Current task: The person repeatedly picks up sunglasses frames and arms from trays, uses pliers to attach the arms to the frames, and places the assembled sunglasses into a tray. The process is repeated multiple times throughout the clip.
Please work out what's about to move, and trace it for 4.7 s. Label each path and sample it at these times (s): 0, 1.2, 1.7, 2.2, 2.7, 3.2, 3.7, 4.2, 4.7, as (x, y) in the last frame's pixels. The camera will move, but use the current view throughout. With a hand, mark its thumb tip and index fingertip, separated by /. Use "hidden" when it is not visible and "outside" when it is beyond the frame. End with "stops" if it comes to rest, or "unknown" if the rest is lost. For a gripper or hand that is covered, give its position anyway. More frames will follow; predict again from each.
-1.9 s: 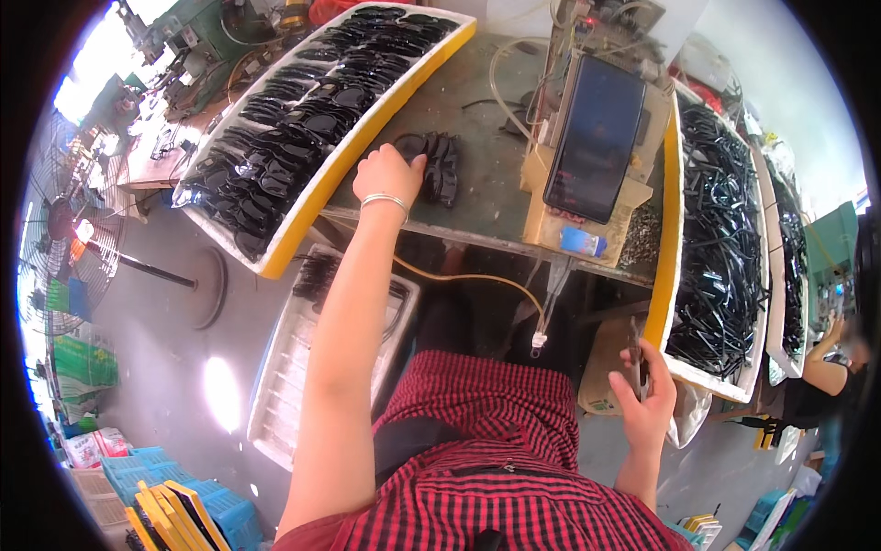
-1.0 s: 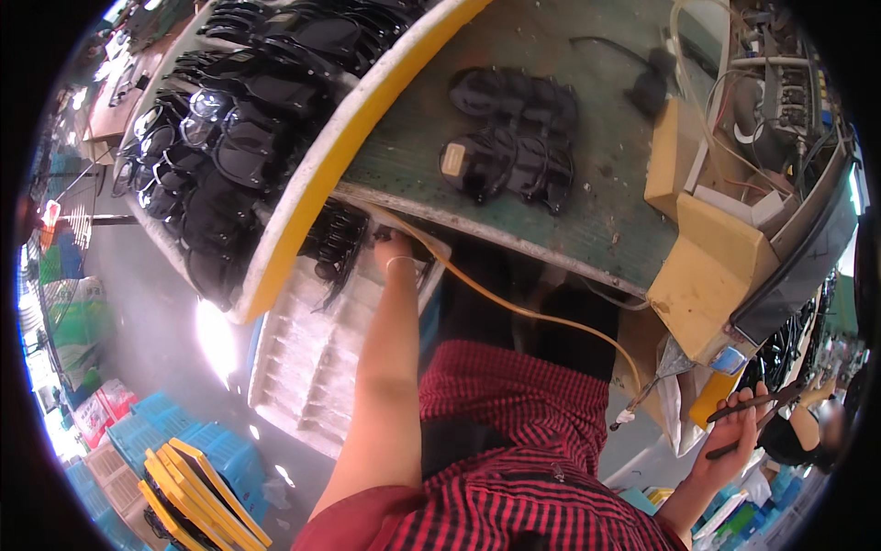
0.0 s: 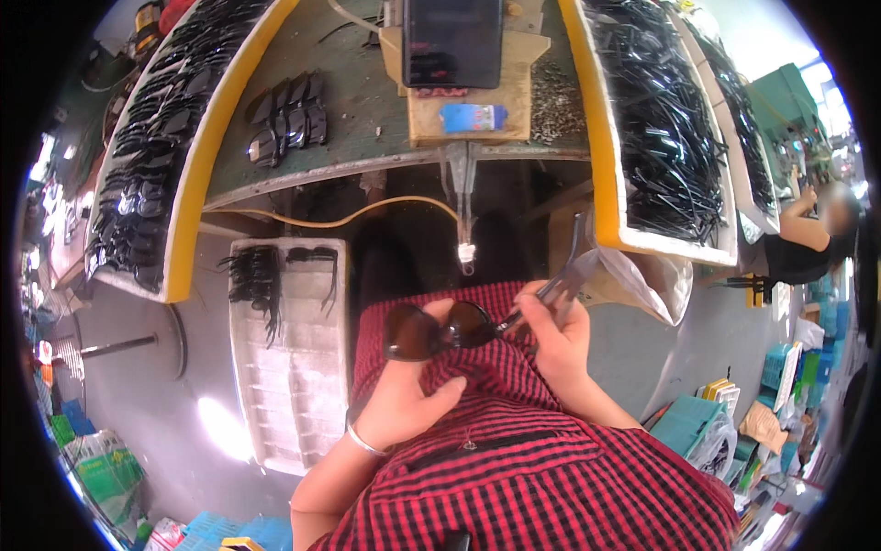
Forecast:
metal pliers: (562, 287) (558, 257) (561, 254) (560, 253) (558, 268) (600, 97) (565, 38) (582, 19) (595, 5)
black sunglasses: (439, 329) (407, 278) (406, 277) (406, 277) (397, 305) (368, 322) (324, 310) (307, 298) (294, 305)
black temple arm: (553, 281) (537, 253) (538, 254) (537, 252) (539, 271) (555, 110) hidden hidden hidden
left hand: (470, 376)/(454, 308) (425, 259)/(438, 241) (425, 259)/(438, 240) (422, 258)/(436, 241) (398, 287)/(434, 268) (361, 305)/(403, 267) (320, 294)/(355, 259) (304, 285)/(330, 261) (296, 290)/(317, 265)
right hand: (526, 300)/(520, 297) (509, 264)/(500, 254) (511, 264)/(500, 253) (511, 262)/(499, 252) (523, 283)/(503, 274) (575, 96)/(562, 103) (552, 57)/(554, 71) (513, 53)/(517, 56) (600, 14)/(601, 27)

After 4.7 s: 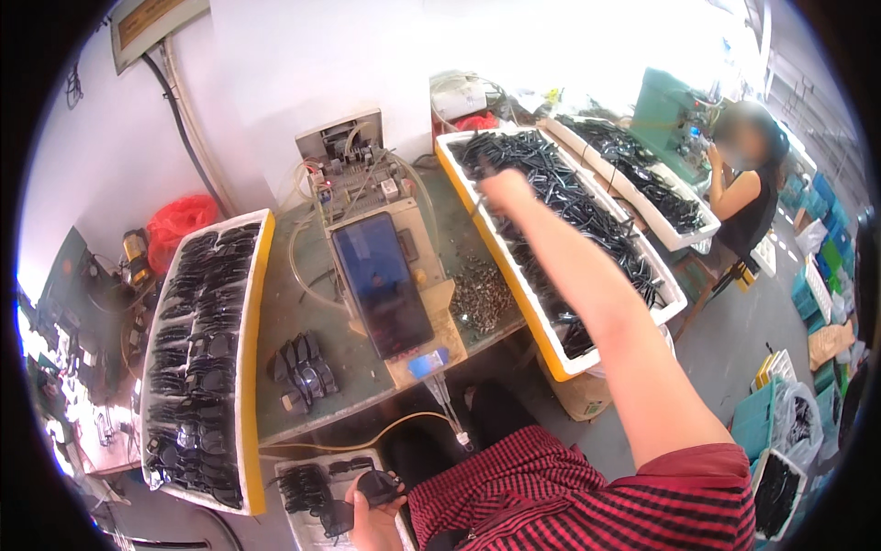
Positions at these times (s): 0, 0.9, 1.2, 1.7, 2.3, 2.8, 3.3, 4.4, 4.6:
metal pliers: (485, 182) (509, 464) (531, 455) (524, 267) (588, 386) (590, 373) (603, 352) (582, 325) (633, 335)
stack of black sunglasses fronts: (303, 371) (303, 371) (303, 371) (303, 371) (303, 371) (289, 376) (237, 376) (171, 431) hidden
black sunglasses: (358, 501) (410, 509) (408, 509) (317, 435) hidden hidden hidden hidden hidden
left hand: (356, 492)/(364, 472) (424, 496)/(425, 464) (417, 499)/(423, 473) (334, 447)/(315, 433) (327, 352)/(265, 351) (305, 357)/(269, 340) (233, 395)/(227, 377) (162, 440)/(162, 409) (176, 515)/(165, 500)
right hand: (491, 189)/(497, 198) (535, 461)/(504, 442) (543, 466)/(518, 441) (536, 280)/(528, 254) (583, 408)/(583, 374) (582, 399)/(579, 376) (588, 374)/(586, 351) (571, 351)/(569, 326) (621, 339)/(615, 321)

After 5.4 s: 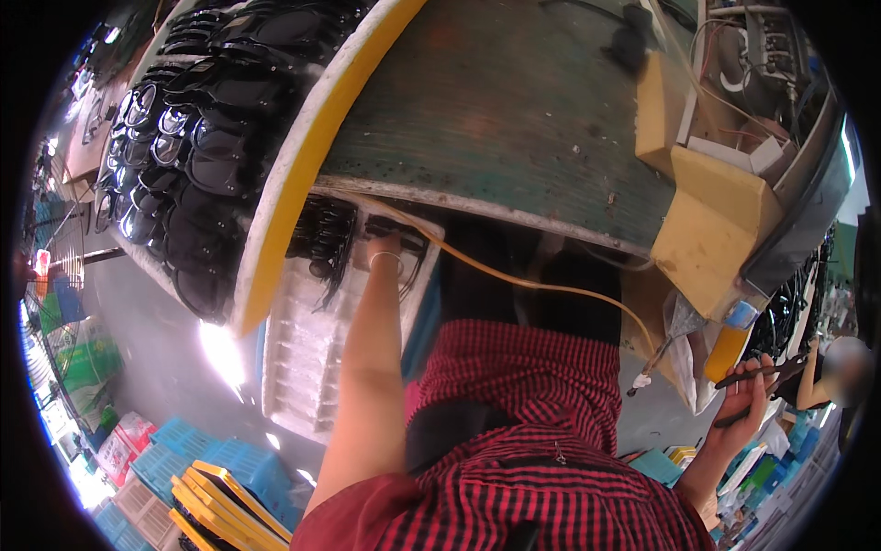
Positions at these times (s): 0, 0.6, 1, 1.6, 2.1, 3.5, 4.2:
metal pliers: (771, 375) (676, 433) (663, 412) (670, 377) (679, 375) (681, 371) (674, 396)
black sunglasses: (391, 231) outside (597, 451) (586, 389) (588, 382) (583, 382) (557, 432)
black temple arm: hidden (562, 407) (677, 397) (665, 368) (669, 368) (669, 367) (661, 394)
left hand: (398, 231)/(389, 240) (472, 470)/(481, 460) (581, 448)/(599, 406) (604, 375)/(614, 343) (603, 372)/(617, 337) (612, 391)/(624, 342) (580, 435)/(598, 379)
right hand: (760, 381)/(763, 356) (650, 456)/(648, 404) (631, 417)/(627, 411) (639, 376)/(639, 364) (644, 374)/(645, 358) (651, 372)/(647, 357) (646, 403)/(634, 395)

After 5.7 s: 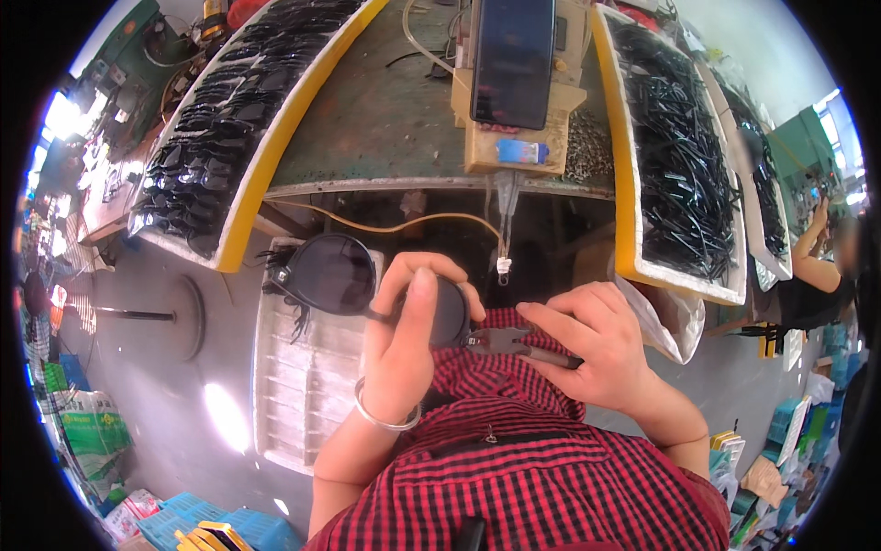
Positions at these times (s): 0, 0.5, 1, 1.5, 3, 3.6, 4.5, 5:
metal pliers: (516, 343) (635, 172) (622, 232) (669, 224) (587, 283) (571, 280) (575, 273) (577, 273)
black sunglasses: (383, 292) (359, 261) (386, 128) (373, 137) stops
black sunglasses: (348, 263) (348, 263) (348, 263) (348, 263) (494, 399) (445, 286) stops
black temple arm: hidden hidden hidden hidden (563, 308) (561, 273) stops
left hand: (424, 271)/(458, 277) (335, 247)/(389, 260) (406, 138)/(368, 150) (321, 275)/(310, 292) (455, 391)/(474, 372) (466, 268)/(473, 252) (474, 263)/(479, 248) (473, 265)/(477, 249)
right hand: (538, 360)/(532, 312) (631, 205)/(642, 172) (614, 252)/(629, 212) (647, 249)/(659, 212) (551, 321)/(545, 311) (540, 280)/(540, 273) (553, 272)/(546, 270) (552, 272)/(544, 267)

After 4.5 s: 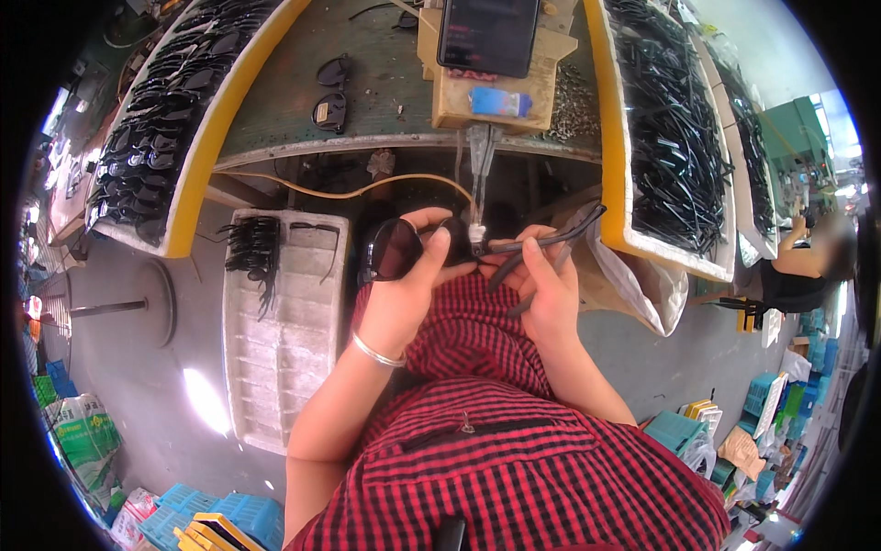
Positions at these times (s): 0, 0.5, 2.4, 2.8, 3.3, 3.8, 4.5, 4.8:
metal pliers: (557, 242) (560, 242) (677, 136) (529, 308) (577, 278) (630, 121) (691, 200) (696, 179)
black sunglasses: (417, 245) (416, 249) (316, 307) (354, 285) (334, 273) (321, 127) (319, 93) (319, 93)
left hand: (442, 231)/(448, 213) (441, 233)/(446, 214) (314, 279)/(338, 257) (371, 234)/(412, 239) (347, 224)/(381, 245) (326, 155)/(292, 132) (309, 252)/(303, 245) (315, 234)/(315, 244)
right hand: (533, 241)/(525, 237) (532, 240)/(522, 235) (685, 119)/(663, 116) (554, 317)/(550, 257) (562, 314)/(568, 261) (636, 145)/(644, 113) (670, 217)/(676, 185) (669, 206)/(677, 171)

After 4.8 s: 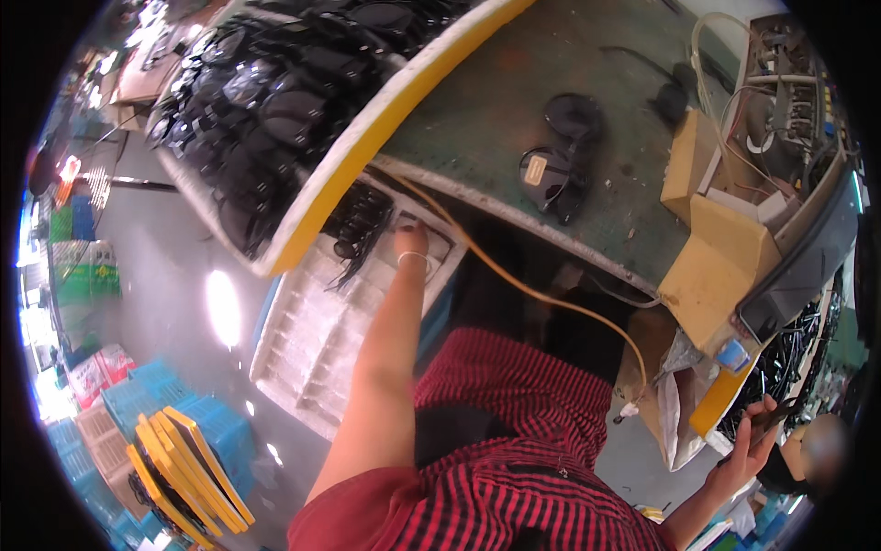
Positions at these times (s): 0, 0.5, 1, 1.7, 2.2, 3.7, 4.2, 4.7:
metal pliers: (774, 417) (761, 450) (643, 477) (661, 407) (665, 414) (655, 407) (759, 425) (662, 472)
black sunglasses: (420, 227) (406, 268) (529, 526) (570, 385) (569, 394) (553, 387) (529, 448) (549, 489)
black temple arm: hidden hidden (616, 482) (655, 402) (656, 406) (640, 405) hidden hidden
left hand: (419, 223)/(413, 230) (381, 258)/(389, 253) (587, 536)/(591, 523) (599, 391)/(607, 370) (605, 409)/(616, 378) (572, 390)/(591, 373) (557, 457)/(587, 406) (589, 492)/(616, 458)
right hand: (745, 424)/(768, 400) (755, 451)/(771, 423) (608, 490)/(604, 475) (636, 403)/(634, 389) (637, 405)/(633, 392) (625, 406)/(620, 395) (747, 417)/(741, 405) (646, 482)/(685, 459)

